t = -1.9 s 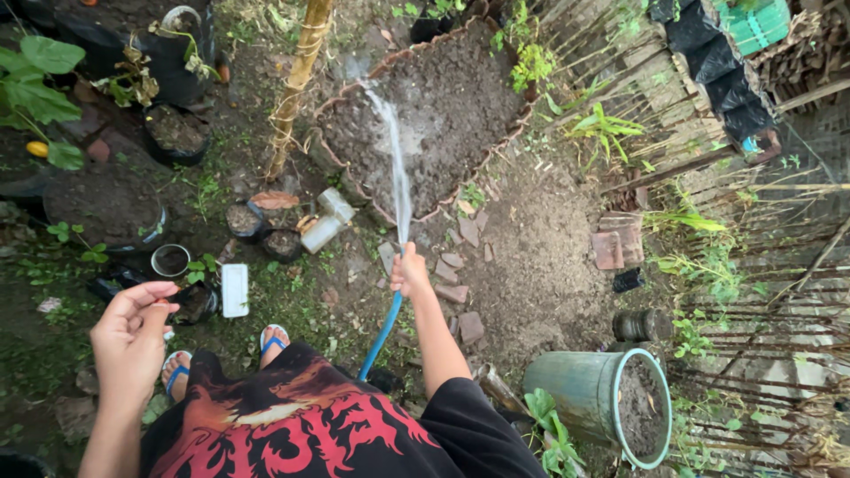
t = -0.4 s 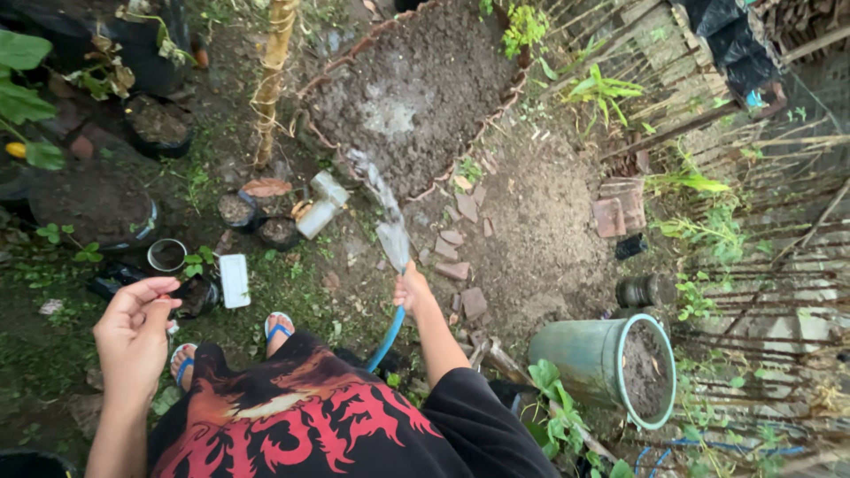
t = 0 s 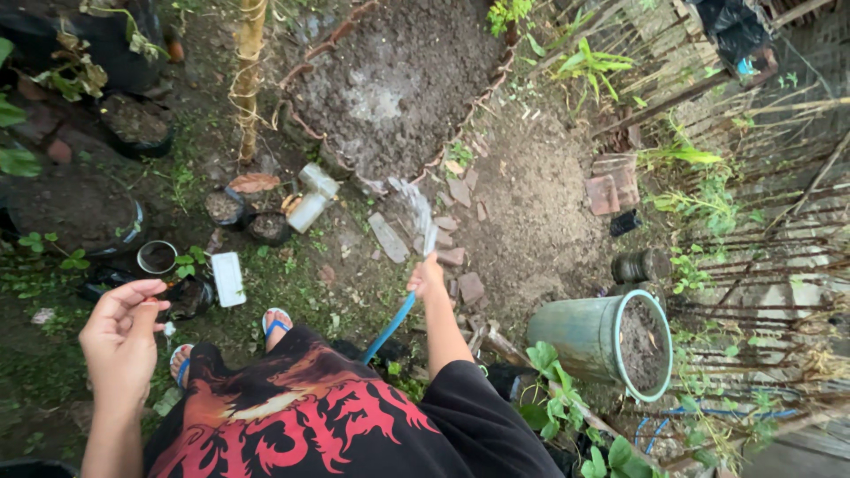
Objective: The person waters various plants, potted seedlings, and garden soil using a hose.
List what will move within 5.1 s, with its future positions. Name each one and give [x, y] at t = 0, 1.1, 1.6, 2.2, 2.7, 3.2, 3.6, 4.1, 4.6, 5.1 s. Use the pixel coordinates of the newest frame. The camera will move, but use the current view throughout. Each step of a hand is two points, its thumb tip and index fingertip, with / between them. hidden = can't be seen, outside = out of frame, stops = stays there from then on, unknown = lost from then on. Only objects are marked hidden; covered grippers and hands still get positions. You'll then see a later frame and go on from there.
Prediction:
left hand: [153, 300]/[152, 285] [156, 293]/[156, 278] [158, 294]/[158, 278] [165, 294]/[163, 280] [160, 314]/[174, 317] [156, 294]/[158, 294] stops
right hand: [432, 245]/[421, 266] [462, 249]/[447, 265] [460, 251]/[447, 263] [464, 251]/[450, 263] [456, 245]/[442, 261] [448, 240]/[435, 257] [443, 240]/[431, 255] [439, 239]/[426, 255] [431, 238]/[419, 255] [418, 237]/[411, 259]

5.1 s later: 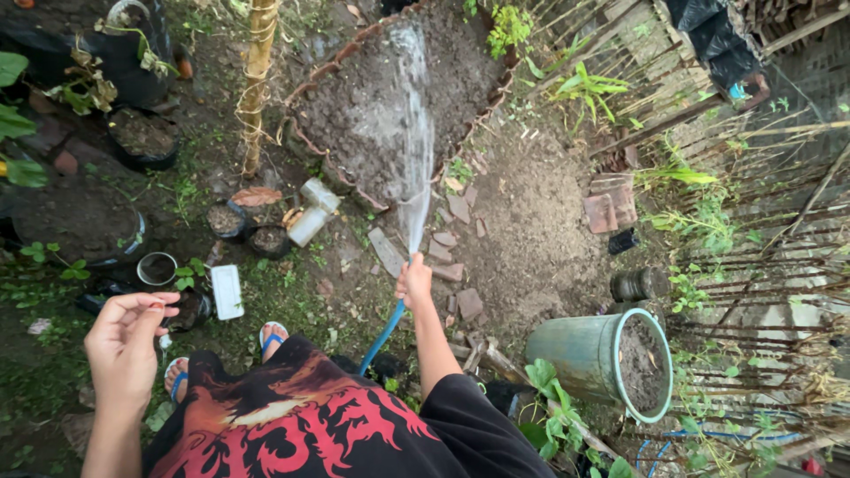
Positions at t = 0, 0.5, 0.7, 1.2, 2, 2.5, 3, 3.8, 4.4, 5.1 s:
right hand: [417, 252]/[410, 274] [427, 253]/[415, 269] [438, 254]/[424, 268] [451, 257]/[435, 270] [463, 261]/[447, 272] stops

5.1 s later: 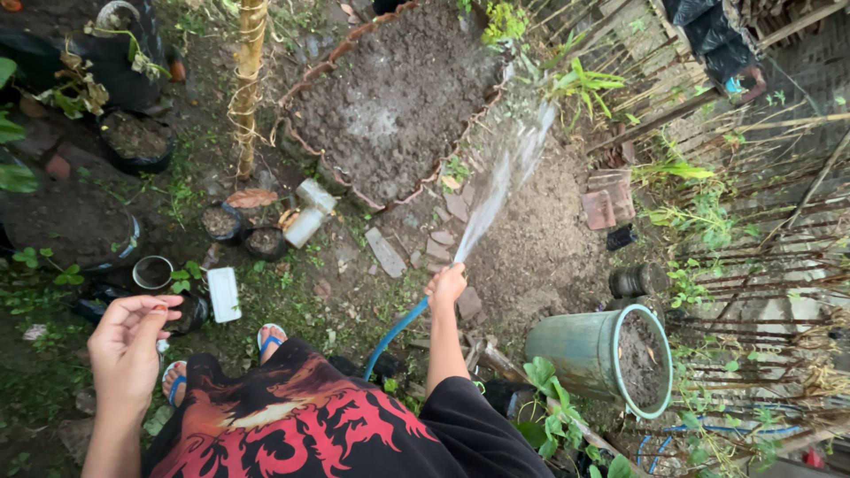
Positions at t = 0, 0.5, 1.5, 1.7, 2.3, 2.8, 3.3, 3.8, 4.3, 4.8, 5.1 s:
right hand: [459, 263]/[445, 275] [454, 260]/[440, 273] [444, 260]/[431, 273] [446, 259]/[432, 272] [444, 258]/[431, 272] [447, 259]/[432, 273] [451, 262]/[434, 272] [451, 263]/[435, 275] [451, 263]/[437, 279] [446, 264]/[434, 281] [435, 264]/[423, 283]

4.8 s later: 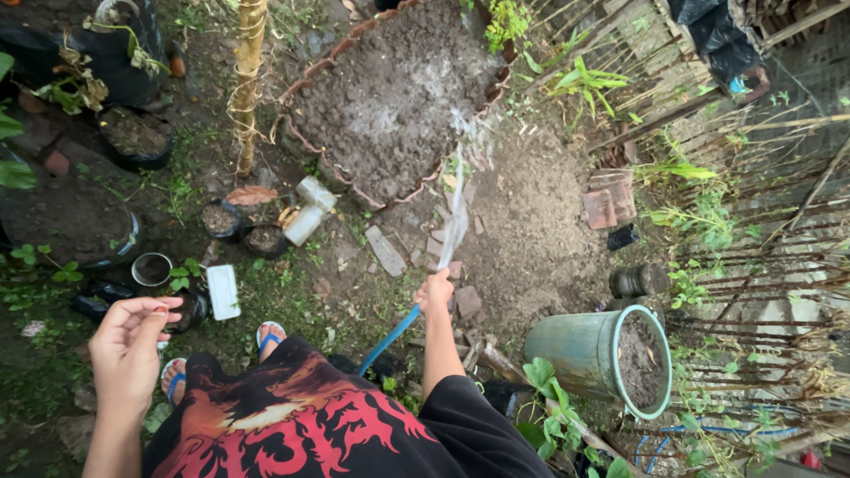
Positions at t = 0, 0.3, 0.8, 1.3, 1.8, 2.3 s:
blue garden hose: [393, 333] [392, 339] [382, 343] [366, 363] [342, 418] [359, 430]
left hand: [160, 310]/[161, 305] [158, 311]/[161, 306] [157, 311]/[159, 305] [91, 321]/[93, 314] [54, 360]/[57, 353] [125, 378]/[130, 369]
right hand: [446, 263]/[434, 280] [435, 263]/[423, 282] [405, 267]/[396, 288] [422, 298]/[404, 315] [422, 350]/[399, 366] [434, 354]/[413, 374]

